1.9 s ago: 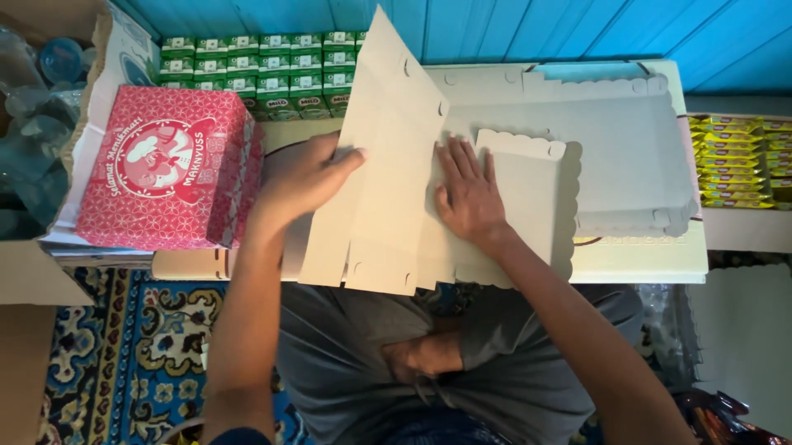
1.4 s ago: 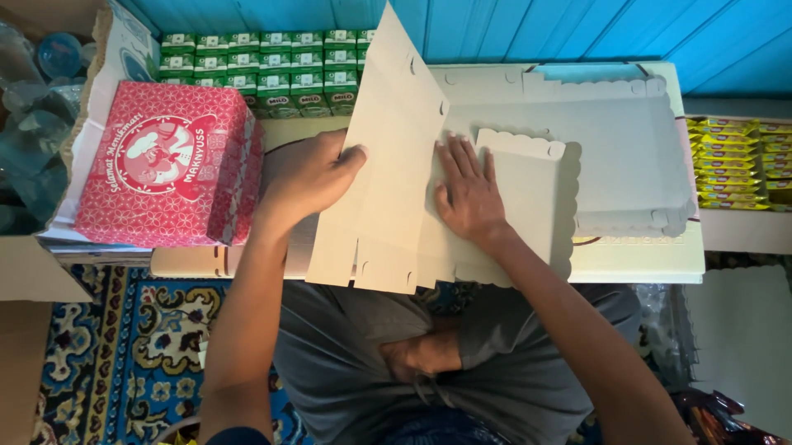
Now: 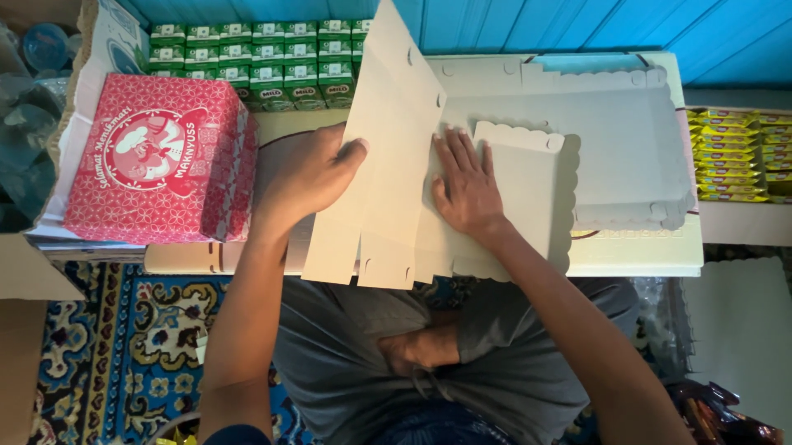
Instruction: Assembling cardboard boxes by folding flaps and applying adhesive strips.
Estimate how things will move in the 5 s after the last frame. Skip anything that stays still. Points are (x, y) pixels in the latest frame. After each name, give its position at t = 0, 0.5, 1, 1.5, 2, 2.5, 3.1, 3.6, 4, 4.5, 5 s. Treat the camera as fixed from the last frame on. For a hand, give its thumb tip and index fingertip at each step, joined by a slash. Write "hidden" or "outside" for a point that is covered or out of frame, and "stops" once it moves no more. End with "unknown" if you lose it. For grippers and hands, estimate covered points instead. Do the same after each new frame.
left hand: (358, 144)/(357, 169) (362, 147)/(360, 170) (362, 147)/(360, 171) (364, 147)/(367, 168) (370, 148)/(374, 163) (377, 148)/(379, 161) (381, 150)/(383, 161) (387, 151)/(390, 162) (394, 153)/(397, 163) (393, 152)/(391, 170) (382, 151)/(384, 160)

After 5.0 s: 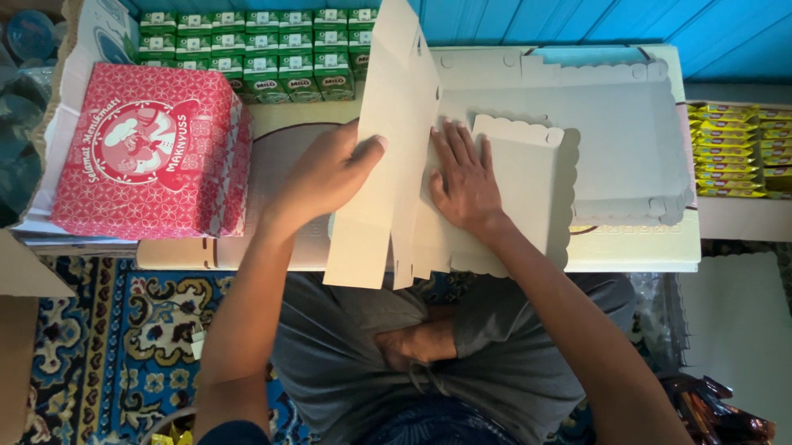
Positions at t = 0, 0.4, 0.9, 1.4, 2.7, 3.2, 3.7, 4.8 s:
cardboard box blank with pink patterned outside: (436, 173) (435, 174) (437, 174) (459, 178) (477, 181) (470, 182) (426, 177) (476, 176)
left hand: (380, 144)/(382, 153) (362, 146)/(370, 102) (353, 137)/(379, 103) (380, 264)/(423, 178) (436, 260)/(446, 226) (432, 258)/(425, 223) (392, 256)/(360, 233) (441, 251)/(434, 223)
right hand: (434, 176)/(433, 130) (434, 177)/(432, 130) (435, 177)/(432, 131) (436, 183)/(437, 140) (447, 191)/(444, 157) (447, 192)/(443, 159) (431, 200)/(443, 147) (427, 224)/(434, 179)

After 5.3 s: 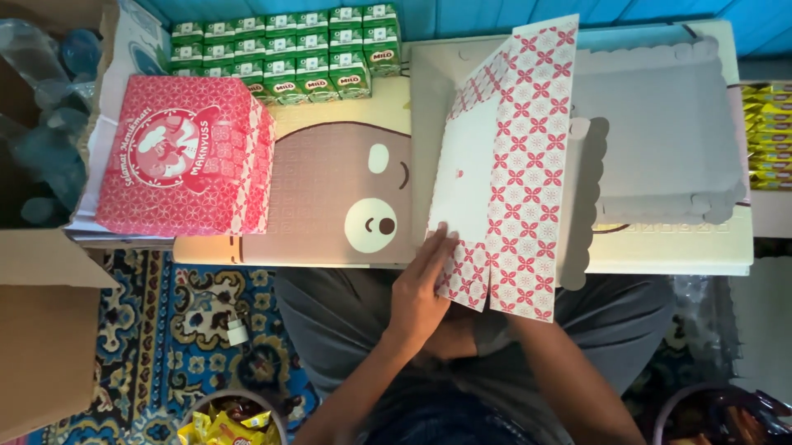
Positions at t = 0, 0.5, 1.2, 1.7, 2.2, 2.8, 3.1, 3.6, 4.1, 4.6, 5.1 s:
cardboard box blank with pink patterned outside: (501, 183) (462, 183) (446, 183) (441, 179) (441, 186) (495, 205) (510, 208) (509, 204) (516, 205) (507, 213) (501, 208)
left hand: (458, 261)/(456, 233) (426, 260)/(412, 230) (364, 264)/(349, 249) (332, 251)/(314, 234) (328, 251)/(313, 232) (420, 324)/(389, 289) (453, 366)/(446, 336) (376, 239)/(373, 227) (408, 158)/(393, 126) (388, 179)/(383, 165) (373, 205)/(371, 188)
right hand: (450, 230)/(452, 185) (436, 224)/(445, 175) (437, 218)/(450, 172) (566, 234)/(587, 199) (569, 266)/(595, 238) (681, 215)/(695, 196) (727, 198)/(753, 174) (636, 279)/(662, 257) (588, 269)/(630, 251) (583, 262)/(624, 238) (593, 267)/(626, 227)

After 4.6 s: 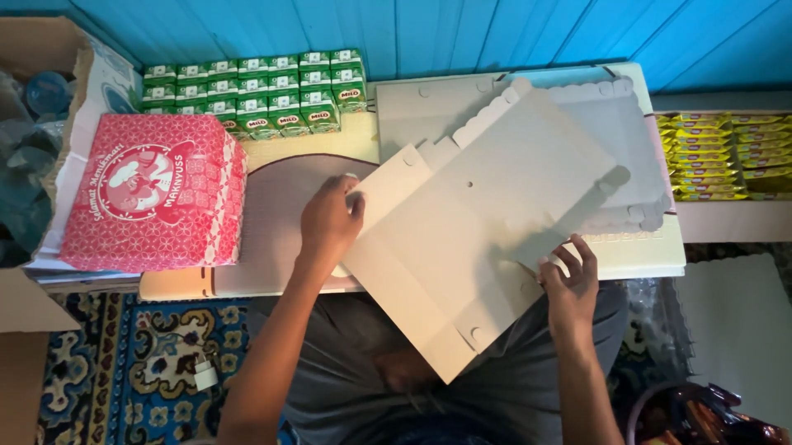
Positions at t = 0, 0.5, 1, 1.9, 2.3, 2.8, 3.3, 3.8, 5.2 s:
cardboard box blank with pink patterned outside: (473, 222) (468, 216) (466, 152) (444, 145) (442, 151) (448, 159) stops
left hand: (361, 200)/(356, 187) (350, 221)/(348, 206) (344, 250)/(336, 237) (361, 228)/(350, 212) (361, 245)/(343, 221) (382, 287)/(354, 265) (400, 281)/(371, 264) (403, 276)/(399, 263) (416, 289)/(391, 259)
right hand: (544, 263)/(576, 240) (552, 266)/(576, 228) (575, 193)/(582, 136) (520, 138)/(526, 95) (573, 234)/(588, 206) (563, 271)/(582, 248) (538, 271)/(564, 247) (521, 272)/(527, 254) (505, 279)/(525, 253)

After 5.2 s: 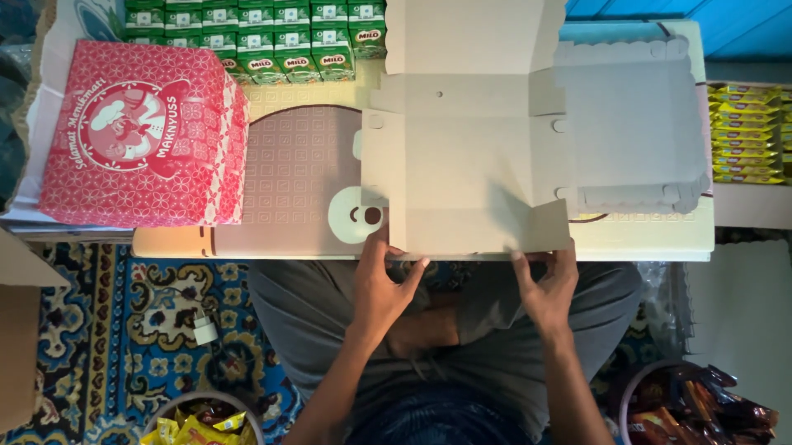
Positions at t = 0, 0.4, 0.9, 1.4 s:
left hand: (421, 258)/(396, 224) (418, 251)/(413, 227) (417, 255)/(419, 226) (419, 254)/(422, 225)

